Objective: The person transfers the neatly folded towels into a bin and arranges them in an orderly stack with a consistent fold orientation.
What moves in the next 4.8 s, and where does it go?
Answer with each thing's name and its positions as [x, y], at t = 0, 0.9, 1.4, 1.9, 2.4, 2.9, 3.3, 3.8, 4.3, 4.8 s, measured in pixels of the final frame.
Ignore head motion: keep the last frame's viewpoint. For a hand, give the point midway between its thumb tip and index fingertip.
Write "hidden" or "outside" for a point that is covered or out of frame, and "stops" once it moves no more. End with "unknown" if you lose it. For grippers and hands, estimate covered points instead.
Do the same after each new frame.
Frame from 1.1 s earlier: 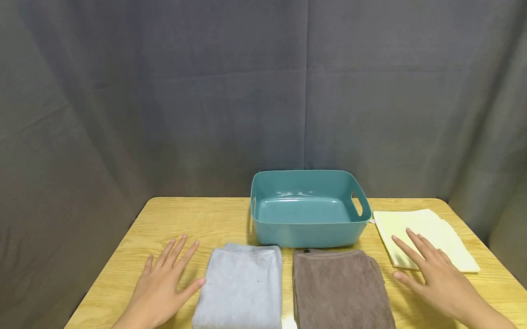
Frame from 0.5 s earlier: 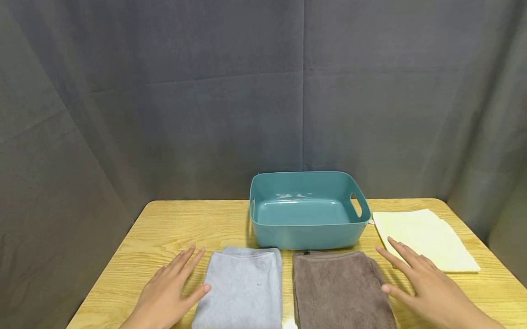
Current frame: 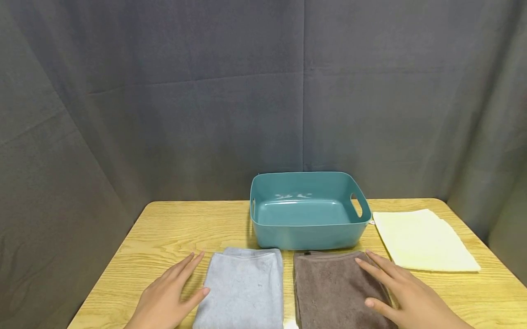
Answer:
right hand: [355, 272] [332, 272] [318, 273] [306, 274] [293, 269] [287, 262] [283, 258] [277, 259] [274, 262] [274, 265]

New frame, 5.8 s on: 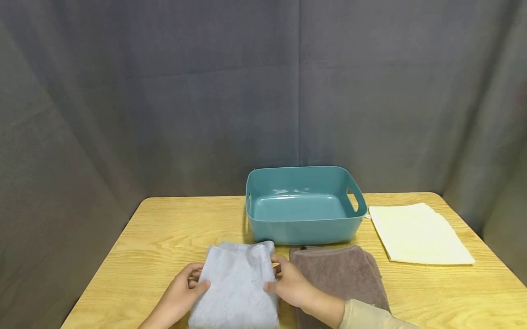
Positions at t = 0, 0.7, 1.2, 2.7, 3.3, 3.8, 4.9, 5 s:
light blue folded towel: [236, 287] [234, 288] [236, 285] [267, 269] [281, 255] [287, 241] [292, 220] [293, 218]
left hand: [212, 268] [211, 269] [210, 269] [232, 251] [243, 237] [250, 225] [257, 206] [258, 204]
right hand: [268, 266] [263, 266] [266, 262] [300, 241] [313, 230] [319, 218] [322, 199] [323, 198]

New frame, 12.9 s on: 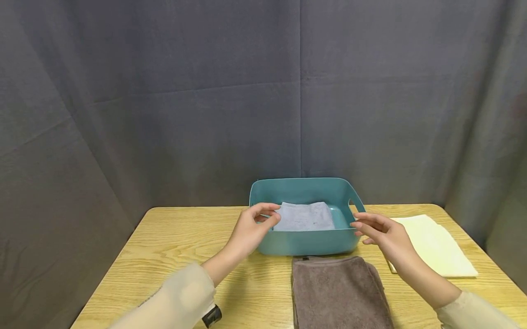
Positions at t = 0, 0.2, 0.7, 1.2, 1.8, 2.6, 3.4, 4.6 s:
left hand: [281, 209] [282, 216] [290, 233] [295, 243] [299, 254] [299, 269] [296, 271] [300, 286]
right hand: [350, 215] [353, 218] [360, 230] [366, 237] [369, 251] [375, 258] [372, 259] [367, 273]

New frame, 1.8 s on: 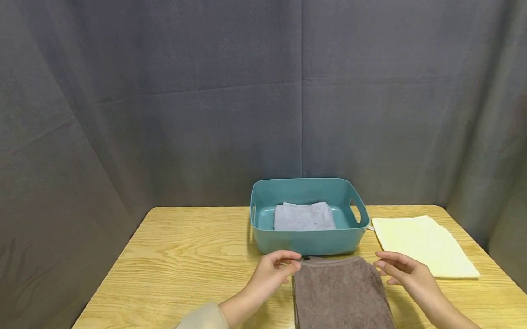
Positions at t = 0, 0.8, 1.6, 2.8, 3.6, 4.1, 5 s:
left hand: [300, 254] [300, 269] [297, 271] [301, 286] [299, 285] [298, 283] [301, 269]
right hand: [370, 251] [376, 258] [373, 259] [368, 274] [365, 273] [366, 269] [370, 255]

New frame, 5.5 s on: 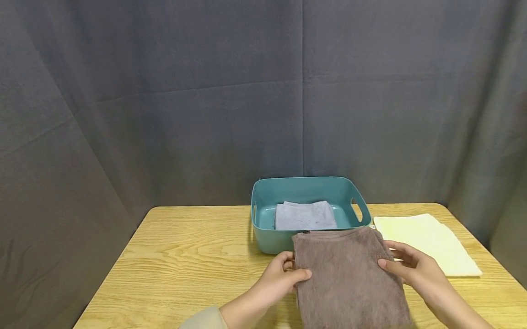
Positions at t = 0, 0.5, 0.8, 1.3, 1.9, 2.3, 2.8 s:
brown folded towel: [348, 279] [350, 273] [348, 266] [342, 253] [333, 237] [328, 229] [323, 221]
left hand: [305, 258] [306, 251] [304, 245] [298, 232] [292, 219] [290, 214] [286, 207]
right hand: [375, 244] [377, 236] [375, 232] [367, 219] [359, 206] [353, 200] [347, 193]

